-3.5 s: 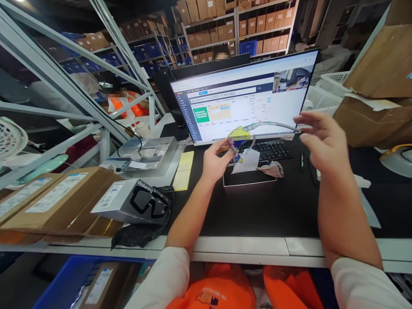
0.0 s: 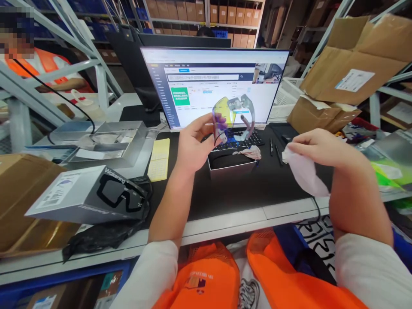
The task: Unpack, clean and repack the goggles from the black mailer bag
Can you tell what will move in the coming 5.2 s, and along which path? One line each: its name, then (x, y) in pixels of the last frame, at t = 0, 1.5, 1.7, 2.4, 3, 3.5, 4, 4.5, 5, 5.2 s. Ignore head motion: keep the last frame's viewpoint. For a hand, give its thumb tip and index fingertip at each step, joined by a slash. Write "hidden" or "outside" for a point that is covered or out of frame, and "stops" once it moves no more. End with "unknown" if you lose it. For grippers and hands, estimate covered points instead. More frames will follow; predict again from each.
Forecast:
mirrored sports goggles: (232, 118) (231, 120) (238, 128) (243, 132) (244, 127) (261, 149) (256, 134) (250, 136) hidden hidden
white translucent sleeve: (305, 173) (247, 160) (255, 160) (252, 152) (253, 158) (251, 170) (261, 153) (256, 154) (240, 159) (239, 150)
left hand: (228, 138)/(221, 119) (231, 132)/(223, 127) (235, 134)/(231, 129) (245, 143)/(234, 120) (243, 140)/(236, 123) (256, 157)/(254, 138) (247, 150)/(254, 142) (238, 145)/(238, 147) (232, 142)/(233, 144) (225, 135)/(228, 136)
right hand: (283, 146)/(296, 154) (248, 133)/(249, 147) (250, 132)/(250, 145) (256, 133)/(257, 144) (262, 146)/(255, 150) (255, 156)/(260, 160) (255, 129)/(259, 141) (252, 131)/(257, 143) (246, 137)/(252, 148) (258, 133)/(245, 138)

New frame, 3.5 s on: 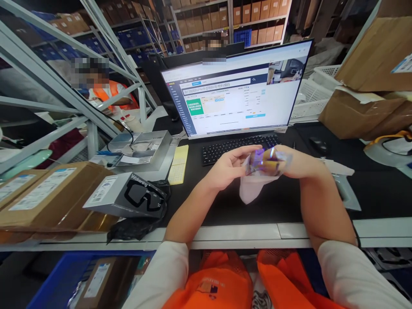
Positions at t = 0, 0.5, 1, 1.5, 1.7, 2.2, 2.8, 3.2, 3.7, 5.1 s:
mirrored sports goggles: (266, 161) (261, 144) (255, 146) hidden hidden hidden hidden hidden hidden hidden
white translucent sleeve: (254, 185) (267, 166) (261, 167) (243, 171) (240, 163) (245, 177) (252, 159) (245, 157) (290, 150) (280, 184)
grey pouch with blue drawstring: (266, 161) (266, 161) (266, 161) (266, 161) (266, 161) (266, 161) (266, 161) (266, 161) (266, 161) (238, 179)
left hand: (257, 171)/(259, 149) (249, 162)/(257, 154) (241, 156)/(243, 158) (232, 154)/(235, 156) (222, 148)/(227, 149) (245, 152)/(246, 153) (246, 150)/(244, 146) (242, 147)/(235, 145) (248, 148)/(251, 149) (236, 166)/(221, 172)
right hand: (258, 170)/(267, 172) (259, 139)/(266, 151) (256, 141)/(264, 153) (250, 147)/(258, 159) (260, 145)/(250, 148) (234, 168)/(233, 175) (251, 142)/(241, 139) (231, 163)/(229, 152) (298, 117)/(288, 129) (270, 155)/(262, 163)

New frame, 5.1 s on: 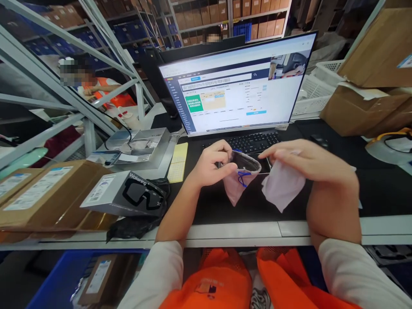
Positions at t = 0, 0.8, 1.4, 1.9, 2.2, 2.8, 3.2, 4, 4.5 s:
white translucent sleeve: (283, 183) (264, 180) (247, 177) (255, 167) (260, 162) (254, 146) (248, 145) (244, 146) (240, 148)
grey pouch with blue drawstring: (239, 179) (228, 182) (221, 193) (229, 183) (231, 177) (231, 165) (240, 160) (230, 153) (233, 154)
left hand: (238, 165)/(221, 171) (226, 144)/(219, 161) (240, 143)/(235, 162) (238, 166)/(231, 156) (244, 150)/(242, 158) (222, 137)/(234, 143) (226, 148)/(239, 138) (229, 153)/(222, 136) (221, 149)/(217, 158)

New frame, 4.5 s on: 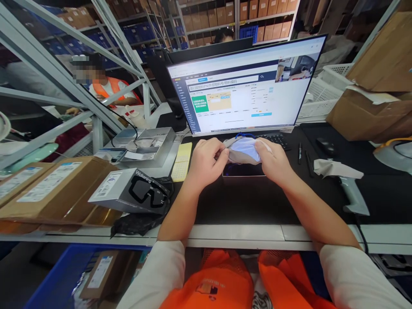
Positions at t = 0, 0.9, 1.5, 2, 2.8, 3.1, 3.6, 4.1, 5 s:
white translucent sleeve: (246, 149) (242, 158) (242, 170) (243, 161) (244, 148) (236, 147) hidden hidden (227, 145)
grey pouch with blue drawstring: (239, 154) (240, 166) (239, 171) (256, 139) (244, 145) (239, 145) (242, 149) (227, 135) (226, 158)
left hand: (227, 149)/(222, 158) (230, 155)/(227, 162) (236, 161)/(232, 169) (264, 180)/(256, 155) (246, 150)/(246, 146) (235, 146)/(237, 140) (239, 155)/(246, 142) (222, 145)/(225, 130) (218, 141)/(214, 139)
right hand: (255, 140)/(256, 155) (245, 151)/(246, 164) (239, 157)/(244, 168) (263, 147)/(273, 157) (251, 156)/(250, 149) (253, 151)/(252, 142) (259, 142)/(255, 158) (252, 150)/(258, 159) (296, 129)/(302, 123)

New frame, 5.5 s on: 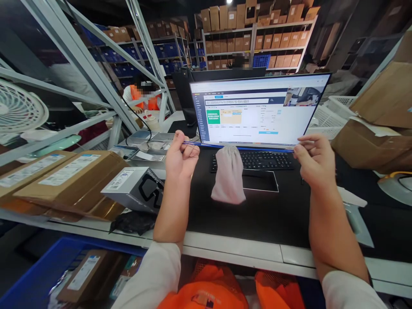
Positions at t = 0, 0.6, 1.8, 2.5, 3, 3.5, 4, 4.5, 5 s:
grey pouch with blue drawstring: (229, 175) (208, 208) (294, 155) (300, 144) (254, 169) (253, 215) (238, 213) (232, 214) (232, 209)
black zippered glasses case: (259, 180) (259, 180) (259, 182) (230, 165) (230, 215) (226, 214) (233, 216) (229, 217) (232, 213)
left hand: (182, 131)/(179, 138) (156, 128)/(152, 136) (251, 185)/(243, 182) (225, 180)/(209, 183) (220, 221)/(223, 224) (217, 223)/(218, 200) (215, 224)/(220, 203) (216, 234)/(217, 229) (215, 234)/(215, 227)
right hand: (294, 147)/(298, 141) (268, 160)/(266, 161) (313, 142)/(321, 144) (324, 135)/(327, 139) (269, 166)/(276, 161) (267, 232)/(266, 225) (254, 215)/(244, 211) (248, 218)/(245, 218) (263, 211)/(254, 201)

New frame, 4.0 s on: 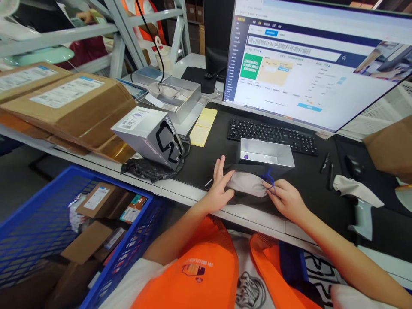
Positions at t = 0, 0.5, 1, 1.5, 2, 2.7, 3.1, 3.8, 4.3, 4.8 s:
black zippered glasses case: (247, 185) (243, 186) (246, 183) (246, 181) (255, 178) (248, 184) (246, 183) (255, 180) (253, 182) (258, 190)
left hand: (227, 189)/(238, 171) (230, 198)/(231, 194) (230, 198)/(229, 192) (236, 201)/(226, 192) (252, 190)/(264, 182) (243, 180)/(243, 176) (240, 198)/(250, 167) (233, 186)/(237, 170) (231, 179)/(225, 186) (271, 190)/(263, 193)
right hand: (270, 190)/(261, 184) (266, 192)/(262, 191) (279, 188)/(272, 177) (283, 180)/(285, 187) (257, 198)/(248, 196) (266, 188)/(263, 183) (249, 197)/(248, 167) (260, 194)/(261, 166) (261, 197)/(260, 168) (246, 198)/(245, 179)

